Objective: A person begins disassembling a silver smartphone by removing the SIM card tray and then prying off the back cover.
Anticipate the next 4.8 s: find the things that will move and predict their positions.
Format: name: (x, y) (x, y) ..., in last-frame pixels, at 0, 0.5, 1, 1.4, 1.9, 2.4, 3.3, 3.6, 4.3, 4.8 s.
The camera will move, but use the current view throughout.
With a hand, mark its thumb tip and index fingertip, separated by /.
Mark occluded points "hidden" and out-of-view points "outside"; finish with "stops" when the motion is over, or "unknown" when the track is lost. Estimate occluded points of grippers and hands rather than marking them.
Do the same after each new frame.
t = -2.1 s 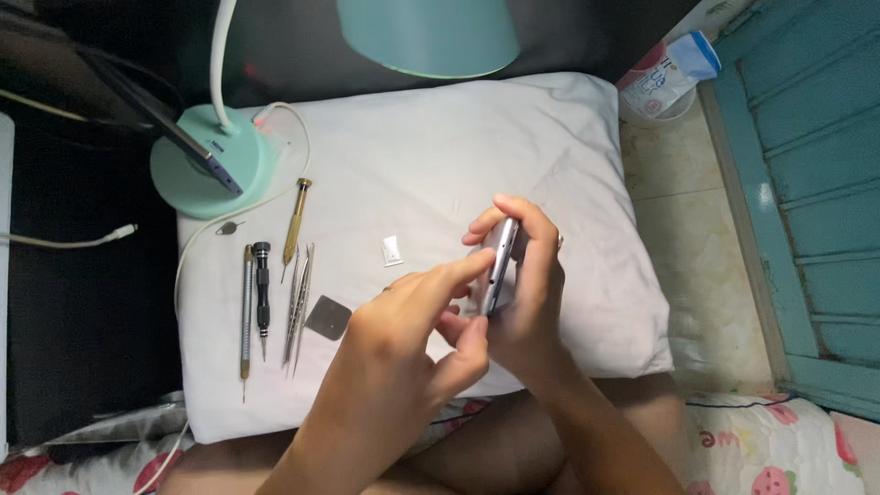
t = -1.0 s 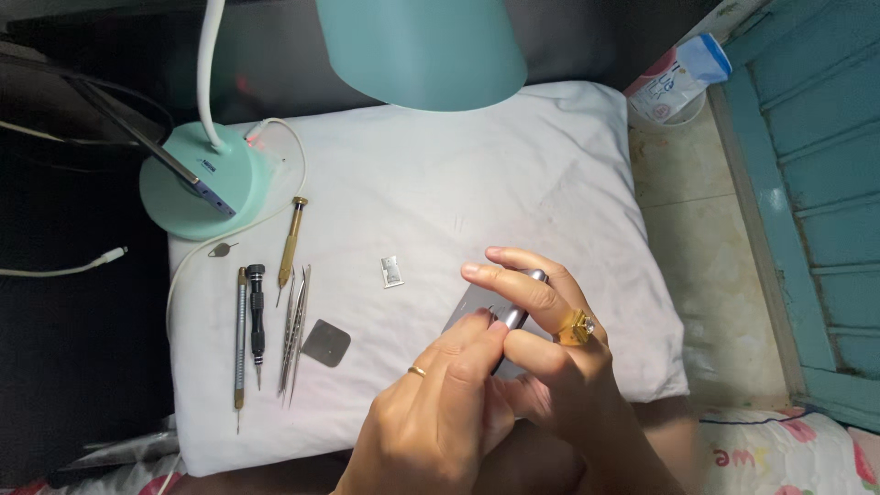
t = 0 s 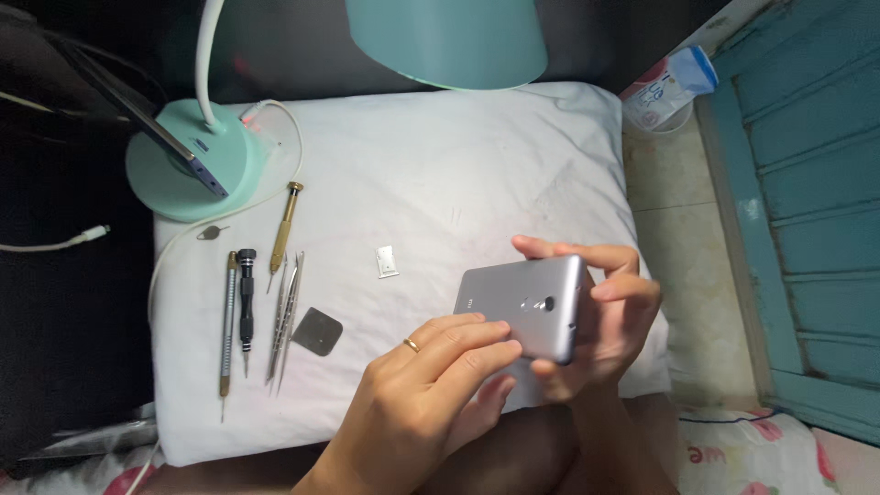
silver smartphone: (520, 307) (553, 313) (542, 307) (524, 292) (518, 282) (508, 286) (492, 300) (487, 319) (467, 337) (467, 341)
left hand: (504, 370)/(511, 354) (497, 397)/(488, 299) (504, 394)/(485, 304) (484, 355)/(487, 304) (480, 304)/(487, 302) (464, 310)/(463, 321) (435, 341)/(437, 335) (442, 369)/(458, 351) (459, 403)/(457, 372) (450, 414)/(462, 376)
right hand: (539, 373)/(598, 299) (630, 358)/(634, 287) (625, 339)/(614, 254) (572, 287)/(599, 249) (521, 296)/(575, 270) (514, 298)/(566, 276) (497, 316)/(549, 299) (445, 354)/(499, 341) (432, 403)/(479, 368) (435, 420)/(475, 377)

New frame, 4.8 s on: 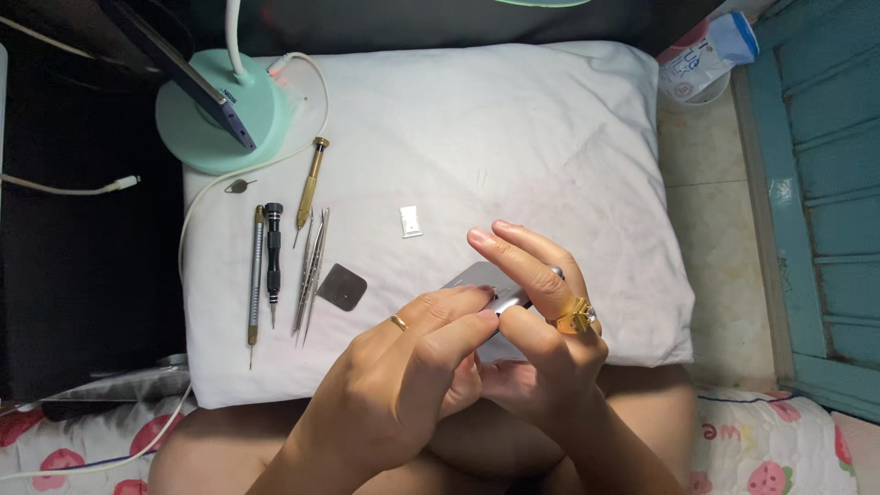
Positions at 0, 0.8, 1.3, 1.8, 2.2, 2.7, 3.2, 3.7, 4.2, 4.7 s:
silver smartphone: (495, 292) (507, 277) (509, 275) (509, 275) (513, 278) (500, 292) (504, 277) (501, 271) (505, 273) (498, 263)
left hand: (475, 362)/(489, 325) (469, 336)/(482, 299) (476, 342)/(493, 301) (476, 331)/(498, 293) (490, 341)/(491, 249) (485, 355)/(499, 260) (493, 338)/(501, 249) (490, 327)/(495, 242) (491, 336)/(493, 241) (488, 326)/(482, 224)
right hand: (462, 364)/(501, 328) (453, 334)/(527, 302) (469, 316)/(506, 324) (467, 346)/(518, 317) (512, 345)/(592, 263) (522, 358)/(575, 271) (539, 319)/(565, 241) (538, 309)/(558, 232) (566, 315)/(558, 234) (551, 296)/(554, 227)

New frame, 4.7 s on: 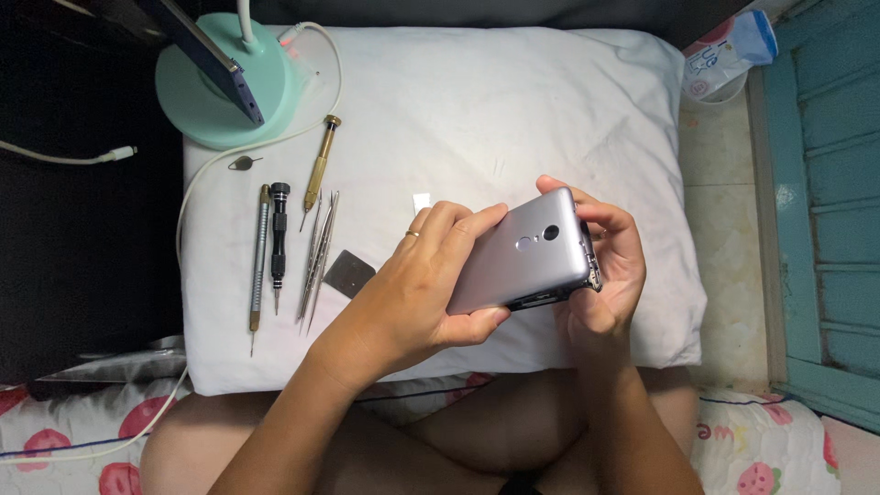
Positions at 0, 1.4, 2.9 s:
left hand: (506, 323)/(504, 217) (489, 285)/(508, 290) (467, 313)/(494, 203)
right hand: (579, 296)/(581, 224) (522, 323)/(569, 255) (543, 330)/(566, 248)

